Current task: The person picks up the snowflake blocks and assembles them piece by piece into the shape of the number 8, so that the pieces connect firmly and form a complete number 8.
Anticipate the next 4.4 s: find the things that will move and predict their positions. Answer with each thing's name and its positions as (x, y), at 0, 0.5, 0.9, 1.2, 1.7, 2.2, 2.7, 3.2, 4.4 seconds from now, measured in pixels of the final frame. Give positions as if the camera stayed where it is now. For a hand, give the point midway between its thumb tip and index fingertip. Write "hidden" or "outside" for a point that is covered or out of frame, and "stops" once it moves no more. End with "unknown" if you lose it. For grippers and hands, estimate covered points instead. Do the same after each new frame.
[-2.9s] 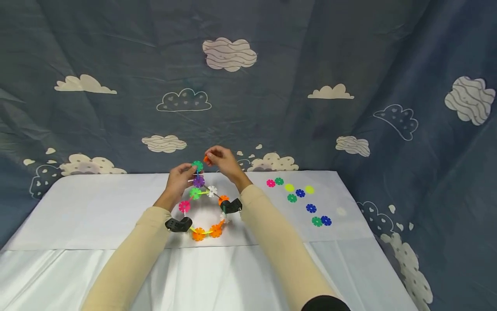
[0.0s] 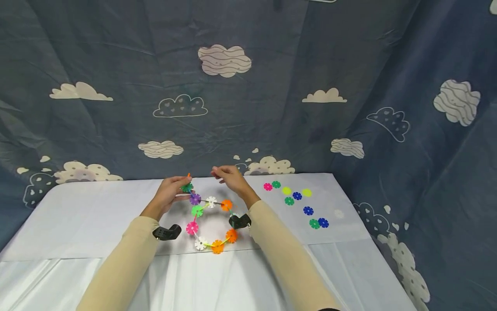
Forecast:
multicolored snowflake block assembly: (208, 219) (211, 223) (211, 225) (211, 225) (212, 224) (211, 224) (205, 225) (198, 224) (198, 223)
orange snowflake block: (189, 179) (177, 194) (176, 199) (176, 199) (176, 199) (177, 198) (177, 199) hidden hidden
green snowflake block: (289, 200) (289, 200) (289, 200) (290, 201) (292, 201) (247, 187) (186, 187) (175, 190) (173, 195)
left hand: (198, 177) (189, 190) (188, 196) stops
right hand: (220, 170) (277, 191) (296, 199) (296, 199) (299, 200) (256, 185) (196, 183) (186, 186) (184, 191)

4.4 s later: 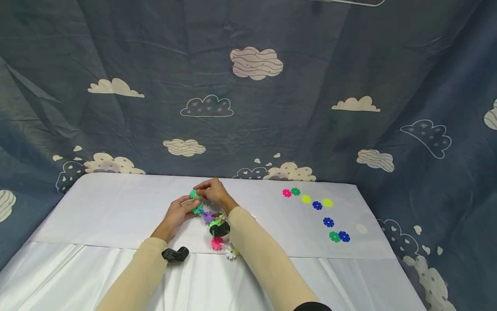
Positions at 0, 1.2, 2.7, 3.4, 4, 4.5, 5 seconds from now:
multicolored snowflake block assembly: (215, 224) (226, 227) (225, 227) (221, 228) stops
blue snowflake block: (328, 222) (328, 222) (275, 196) (212, 188) (201, 190) stops
right hand: (203, 190) (331, 212) (284, 194) (223, 187) (211, 188) stops

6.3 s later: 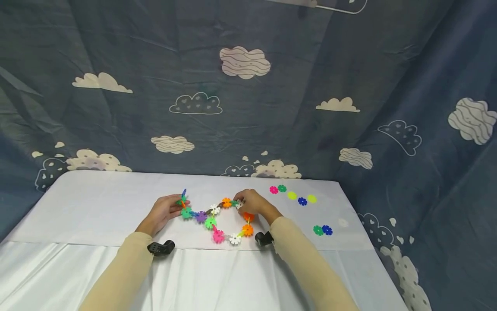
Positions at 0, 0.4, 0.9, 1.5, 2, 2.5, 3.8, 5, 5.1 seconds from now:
blue snowflake block: (327, 230) (327, 230) (327, 230) (327, 229) (328, 228) (327, 220) (211, 177) (186, 188) (186, 189)
right hand: (243, 206) (243, 199) (253, 197) (324, 221) (335, 228) (333, 216) (219, 175) (196, 184) (196, 184)

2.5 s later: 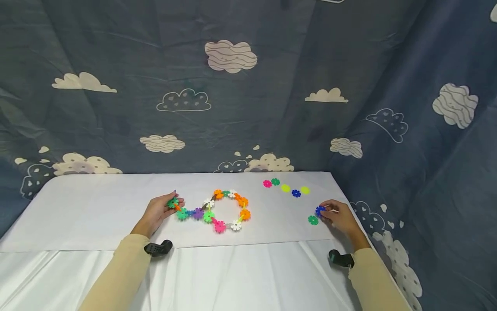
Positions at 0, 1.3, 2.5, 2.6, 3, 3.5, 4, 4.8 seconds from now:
blue snowflake block: (320, 211) (204, 175) (179, 187) (178, 187) (178, 189) (176, 190) (176, 195) (177, 196)
right hand: (326, 207) (211, 172) (189, 182) (189, 183) (187, 185) (185, 186) (194, 184) (295, 197)

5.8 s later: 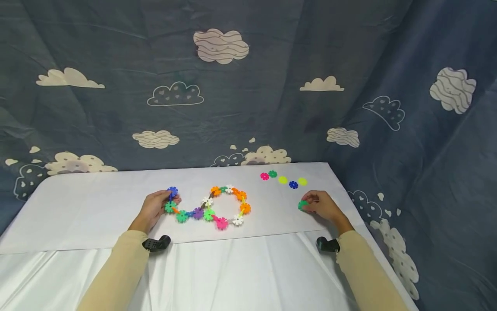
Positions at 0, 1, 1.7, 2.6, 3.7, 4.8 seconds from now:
green snowflake block: (302, 205) (214, 180) (181, 185) (177, 188) stops
right hand: (308, 203) (224, 179) (193, 184) (189, 187) (224, 180) (300, 186)

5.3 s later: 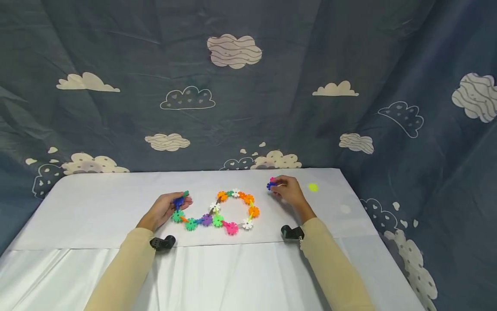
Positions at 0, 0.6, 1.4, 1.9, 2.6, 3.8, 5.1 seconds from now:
orange snowflake block: (184, 220) (184, 219) (183, 219) (184, 221) (184, 223) (192, 232) (191, 231)
green snowflake block: (178, 216) (178, 215) (178, 215) (178, 217) (179, 218) (184, 229) (184, 229)
blue snowflake block: (179, 202) (179, 201) (180, 203) (179, 204) (177, 204) (182, 214) (182, 214)
green snowflake block: (186, 194) (186, 194) (185, 194) (184, 196) (183, 197) (188, 207) (187, 207)
blue snowflake block: (271, 185) (213, 184) (191, 190) (189, 191) (189, 193) (194, 202) (192, 202)
yellow snowflake block: (293, 186) (293, 186) (293, 186) (293, 186) (293, 186) (292, 186) (228, 190)
right hand: (278, 184) (219, 182) (200, 185) (198, 187) (204, 184) (300, 186) (238, 189)

